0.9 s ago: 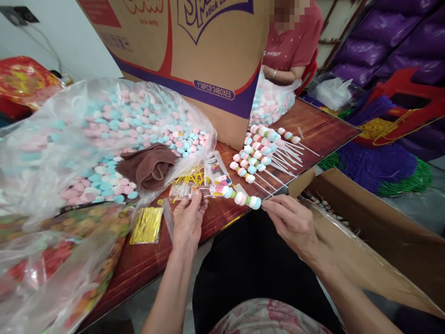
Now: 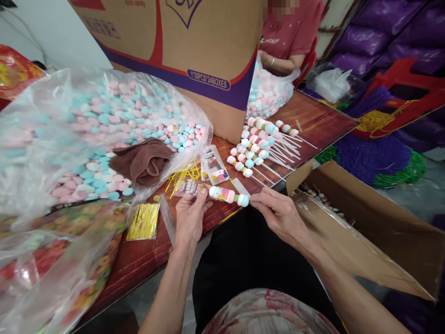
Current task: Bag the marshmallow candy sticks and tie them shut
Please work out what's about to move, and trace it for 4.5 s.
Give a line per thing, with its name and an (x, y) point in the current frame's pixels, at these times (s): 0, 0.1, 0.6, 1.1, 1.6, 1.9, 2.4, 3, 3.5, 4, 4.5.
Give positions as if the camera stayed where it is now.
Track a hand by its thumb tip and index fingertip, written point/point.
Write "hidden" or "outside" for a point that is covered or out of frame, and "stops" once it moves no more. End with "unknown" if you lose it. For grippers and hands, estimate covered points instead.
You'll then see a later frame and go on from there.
marshmallow candy stick: (229, 196) (227, 196) (220, 195) (214, 192) (213, 198) (214, 200) (208, 197) (210, 195) (210, 196) (209, 196) (205, 189)
left hand: (205, 188)/(203, 186) (206, 187)/(204, 187) (214, 186)/(217, 184) (216, 190)/(223, 191) (197, 179)/(208, 185) (202, 182)/(211, 190) (202, 184)/(213, 188) (206, 185)/(217, 187) (205, 184)/(211, 190) (209, 186)/(218, 192) (219, 189)/(223, 193)
right hand: (254, 201)/(247, 204) (253, 202)/(246, 206) (242, 205)/(237, 212) (230, 205)/(229, 213) (230, 206)/(231, 216) (233, 204)/(232, 212) (227, 205)/(225, 214) (226, 203)/(230, 213) (226, 204)/(231, 209) (226, 201)/(229, 207) (222, 203)/(218, 206)

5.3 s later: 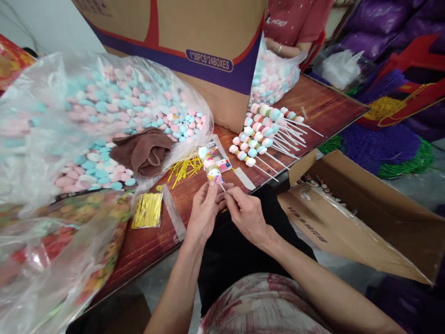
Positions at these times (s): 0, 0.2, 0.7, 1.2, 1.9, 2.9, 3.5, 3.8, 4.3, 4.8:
marshmallow candy stick: (210, 165) (209, 164) (206, 167) (192, 174) (136, 203) (162, 181) (195, 170) (204, 171) (209, 174) (200, 171)
clear printed candy bag: (210, 165) (209, 164) (208, 170) (196, 176) (136, 203) (162, 181) (195, 170) (204, 171) (209, 174) (200, 171)
gold twist tie: hidden hidden hidden hidden hidden (194, 176) (193, 191) (195, 190) (208, 194) (210, 194)
left hand: (217, 179)/(227, 182) (217, 177)/(226, 183) (227, 194)/(228, 205) (215, 186)/(221, 186) (153, 215)/(156, 210) (171, 197)/(166, 199) (200, 190)/(194, 192) (202, 187)/(200, 195) (207, 189)/(208, 195) (208, 190)/(205, 190)
right hand: (228, 194)/(224, 199) (226, 197)/(222, 199) (229, 198)/(230, 210) (221, 202)/(224, 214) (182, 217)/(185, 228) (192, 168)/(194, 168) (202, 186)/(205, 188) (205, 188)/(208, 193) (212, 191)/(216, 195) (219, 190)/(208, 192)

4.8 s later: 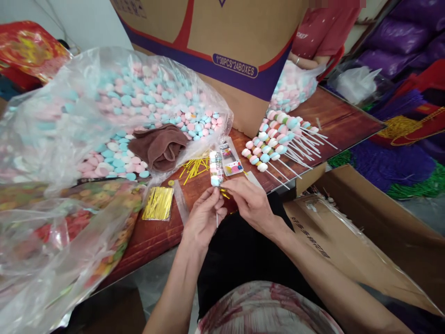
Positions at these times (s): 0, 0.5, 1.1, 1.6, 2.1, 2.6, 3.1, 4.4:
marshmallow candy stick: (216, 169) (221, 169) (234, 175) (333, 170) hidden hidden hidden hidden
clear printed candy bag: (216, 169) (221, 169) (234, 175) (333, 170) hidden hidden hidden hidden
clear printed candy bag: hidden hidden (235, 151) (235, 151) (238, 154) (243, 174) (239, 181) (230, 187)
gold twist tie: (224, 193) (231, 196) (237, 191) (329, 193) hidden hidden hidden hidden
left hand: (223, 189)/(218, 189) (226, 190)/(223, 192) (237, 189)/(243, 198) (251, 168)/(253, 169) (230, 152)/(229, 155) (222, 181)/(230, 184) (235, 185)/(228, 180) (233, 183)/(230, 187)
right hand: (234, 190)/(222, 191) (232, 194)/(223, 194) (248, 191)/(242, 199) (329, 201)/(326, 201) (272, 181)/(267, 181) (234, 181)/(237, 190) (242, 185)/(247, 198) (246, 179)/(249, 198)

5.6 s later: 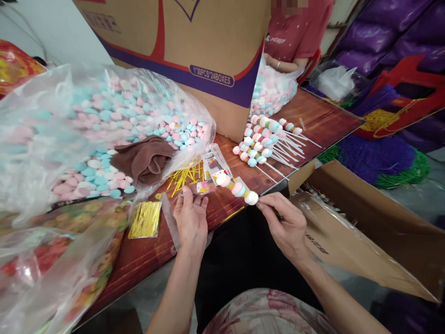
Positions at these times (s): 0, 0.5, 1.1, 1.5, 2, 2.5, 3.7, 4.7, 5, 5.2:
marshmallow candy stick: (237, 188) (232, 201) (226, 200) (223, 200) (216, 198) (215, 195) (205, 182) (178, 191) (164, 203) (167, 195)
clear printed candy bag: (197, 189) (200, 194) (203, 198) (202, 198) (206, 194) (211, 192) (205, 184) (177, 192) (162, 204) (163, 195)
left hand: (189, 183)/(191, 188) (192, 184)/(196, 189) (200, 190)/(204, 194) (202, 191)/(205, 194) (211, 191)/(216, 192) (216, 192)/(222, 193) (223, 196)/(229, 191) (204, 209)/(209, 197) (179, 220)/(185, 207) (182, 212)/(185, 208)
right hand: (261, 203)/(256, 205) (262, 208)/(255, 209) (252, 208)/(244, 212) (249, 208)/(242, 213) (241, 209)/(233, 212) (235, 205)/(233, 214) (227, 212)/(235, 230) (206, 207)/(208, 217) (192, 225)/(196, 242) (219, 199)/(218, 204)

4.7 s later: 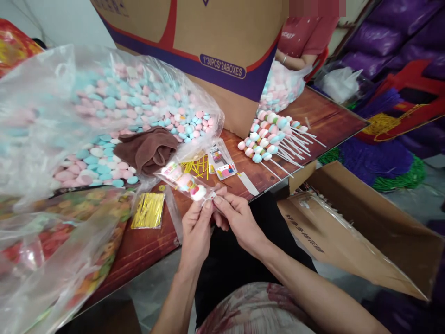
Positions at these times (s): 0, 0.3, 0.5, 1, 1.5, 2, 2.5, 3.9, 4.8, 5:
marshmallow candy stick: (186, 182) (171, 193) (173, 185) (194, 176) (221, 175) (223, 175) (226, 178) (238, 186) hidden hidden
clear printed candy bag: (186, 182) (171, 193) (172, 184) (194, 176) (221, 175) (223, 175) (226, 178) (238, 186) hidden hidden
gold twist tie: hidden hidden hidden hidden (207, 191) (210, 189) (223, 199) (243, 198) hidden hidden
left hand: (212, 200)/(216, 190) (187, 210)/(192, 198) (189, 202)/(191, 199) (200, 194)/(197, 199) (219, 196)/(213, 201) (219, 192)/(217, 201) (222, 195)/(222, 195) (246, 198)/(250, 208) (220, 161)/(219, 164) (223, 159)/(221, 163)
right hand: (214, 199)/(215, 209) (198, 216)/(202, 233) (224, 193)/(222, 197) (230, 186)/(227, 193) (222, 195)/(224, 200) (224, 195)/(225, 199) (229, 196)/(233, 200) (253, 200)/(247, 206) (311, 189)/(301, 187) (266, 187)/(260, 186)

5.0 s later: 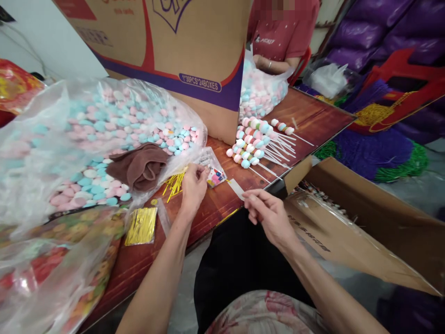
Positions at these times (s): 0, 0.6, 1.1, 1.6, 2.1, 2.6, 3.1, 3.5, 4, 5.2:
marshmallow candy stick: (237, 158) (237, 158) (237, 158) (237, 158) (237, 158) (237, 158) (228, 167) (231, 189) (225, 200) (218, 200)
clear printed candy bag: (211, 168) (209, 169) (210, 178) (224, 184) (216, 188) (204, 188) (196, 186) (194, 186) (198, 192) (198, 195)
left hand: (210, 169)/(208, 173) (207, 176)/(207, 178) (217, 189)/(215, 200) (218, 185)/(221, 185) (218, 182)/(219, 186) (200, 181)/(200, 184) (187, 180)/(189, 186) (186, 179)/(187, 184) (193, 184)/(196, 189) (193, 189)/(198, 191)
right hand: (249, 194)/(245, 194) (220, 193)/(223, 189) (220, 187)/(226, 191) (229, 183)/(235, 191) (235, 182)/(243, 200) (248, 173)/(247, 179) (249, 181)/(246, 184) (261, 202)/(255, 204) (257, 209)/(249, 210) (245, 210)/(243, 219)

